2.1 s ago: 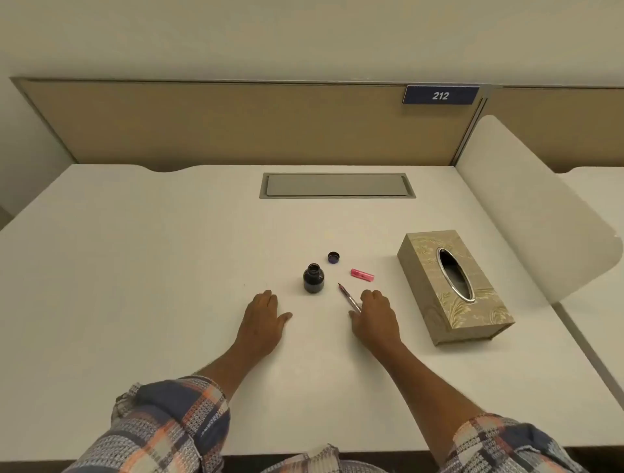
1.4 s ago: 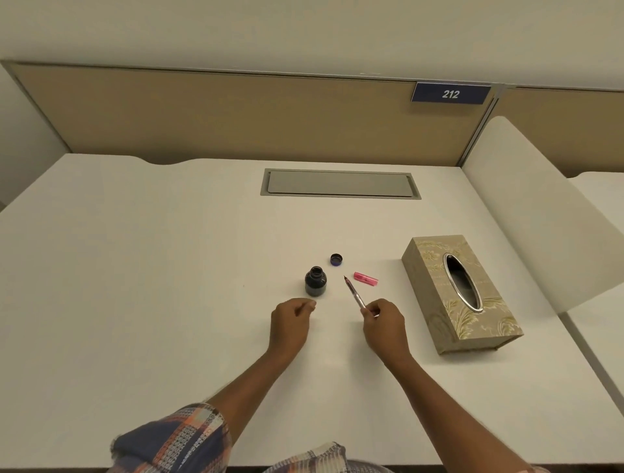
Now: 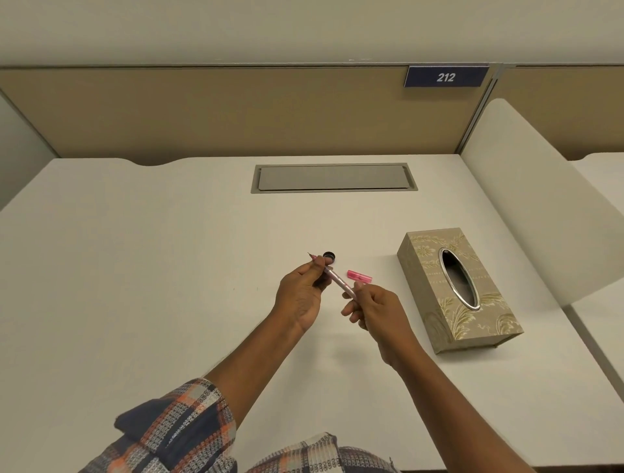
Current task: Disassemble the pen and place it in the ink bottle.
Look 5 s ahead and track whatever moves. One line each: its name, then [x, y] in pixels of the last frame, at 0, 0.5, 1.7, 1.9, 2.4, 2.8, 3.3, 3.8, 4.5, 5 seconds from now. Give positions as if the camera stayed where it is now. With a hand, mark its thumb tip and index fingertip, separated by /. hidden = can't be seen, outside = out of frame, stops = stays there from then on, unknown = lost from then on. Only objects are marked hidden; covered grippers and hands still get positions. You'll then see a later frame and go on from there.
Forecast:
fountain pen nib section with red converter: [330, 271] [329, 272] [333, 281] [332, 282] [332, 286] [321, 278] [315, 280] [304, 280] [281, 266] [306, 260]
metallic pink pen barrel: [344, 286] [350, 289] [353, 299] [354, 300] [364, 309] [377, 312] [367, 315] [363, 316] [356, 314] [356, 314]
left hand: [323, 259]/[332, 261] [320, 257]/[331, 260] [323, 265]/[334, 266] [322, 269]/[328, 269] [320, 271]/[327, 271] [303, 264]/[311, 267] [297, 267]/[304, 268] [284, 267]/[292, 268] [265, 250]/[271, 252] [291, 248]/[301, 249]
right hand: [354, 284]/[343, 296] [351, 295]/[355, 293] [359, 305]/[358, 305] [365, 296]/[360, 302] [363, 316]/[367, 311] [377, 317]/[381, 315] [369, 320]/[369, 317] [366, 323]/[369, 317] [359, 321]/[375, 308] [337, 266]/[333, 271]

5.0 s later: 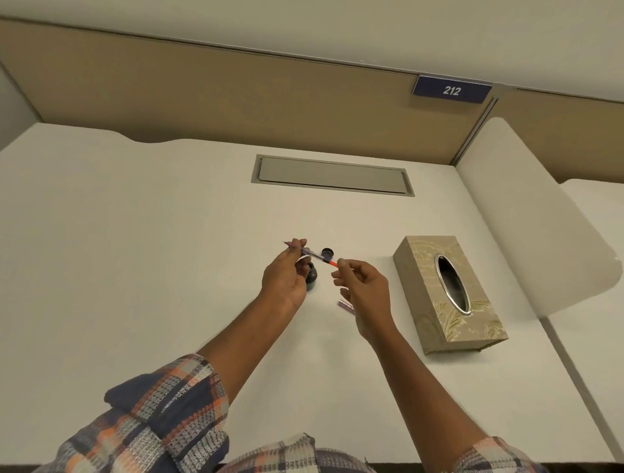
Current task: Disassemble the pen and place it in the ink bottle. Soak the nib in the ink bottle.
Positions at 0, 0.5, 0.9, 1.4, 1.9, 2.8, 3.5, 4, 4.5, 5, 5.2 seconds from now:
fountain pen nib section with red converter: [312, 254] [326, 250] [327, 253] [323, 246] [317, 250] [311, 251] [311, 254] stops
left hand: [298, 241]/[308, 242] [315, 259]/[317, 268] [300, 230]/[302, 229] [304, 229]/[308, 229] [307, 239]/[311, 236] [309, 248]/[315, 244] [310, 250]/[317, 247] stops
right hand: [343, 262]/[337, 267] [351, 258]/[348, 257] [349, 247]/[345, 248] [341, 233]/[334, 230] [332, 237]/[320, 236] [318, 237]/[313, 238] [319, 241]/[314, 242] stops

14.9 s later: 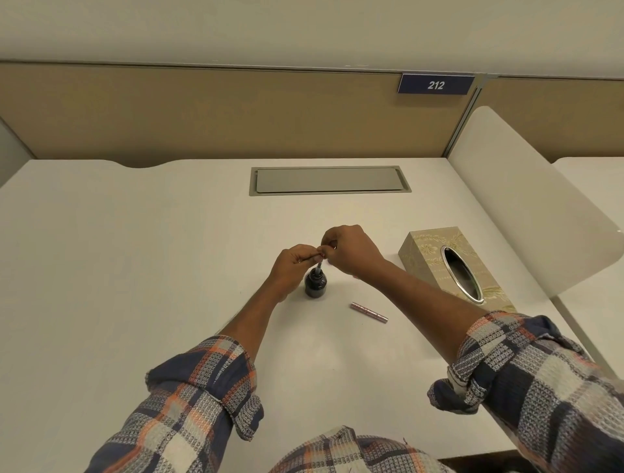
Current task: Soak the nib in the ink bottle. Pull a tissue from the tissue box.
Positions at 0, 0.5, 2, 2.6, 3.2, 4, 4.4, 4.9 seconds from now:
fountain pen nib section with red converter: [320, 262] [320, 262] [338, 255] [353, 247] [360, 253] stops
left hand: [319, 259]/[323, 255] [320, 259]/[324, 255] [266, 282]/[267, 281] [296, 293]/[301, 294] [359, 257]/[360, 256] [360, 251]/[365, 254] stops
right hand: [325, 248]/[323, 251] [326, 246]/[325, 251] [355, 236]/[353, 245] [380, 242]/[376, 250] [386, 259]/[379, 264] [448, 267]/[437, 262] [462, 264]/[450, 255] [463, 269]/[452, 264]

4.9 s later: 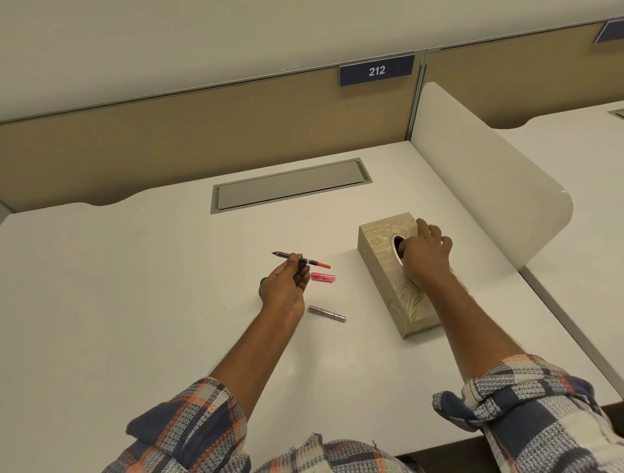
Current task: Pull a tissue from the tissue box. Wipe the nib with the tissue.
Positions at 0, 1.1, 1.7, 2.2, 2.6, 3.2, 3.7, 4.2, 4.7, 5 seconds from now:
fountain pen nib section with red converter: [301, 259] [304, 264] [306, 265] [312, 267] [307, 271] [298, 275] [294, 275] [295, 275] [290, 277] [289, 277]
white tissue: hidden [406, 256] [409, 213] [355, 240] [333, 251] [312, 256] [310, 267] [305, 266] [301, 284] [309, 279]
left hand: [296, 256]/[303, 258] [298, 261]/[304, 261] [302, 261]/[309, 262] [307, 262]/[318, 262] [302, 266]/[312, 265] [295, 270]/[305, 270] [290, 270]/[300, 269] [290, 270]/[301, 270] [288, 271]/[298, 270] [287, 272]/[296, 271]
right hand: [414, 256]/[405, 252] [401, 258]/[396, 261] [422, 209]/[421, 211] [369, 241]/[367, 225] [345, 265]/[339, 252] [315, 272]/[317, 252] [316, 258]/[319, 257] [307, 259]/[311, 264] [297, 280]/[301, 272] [307, 281]/[315, 271]

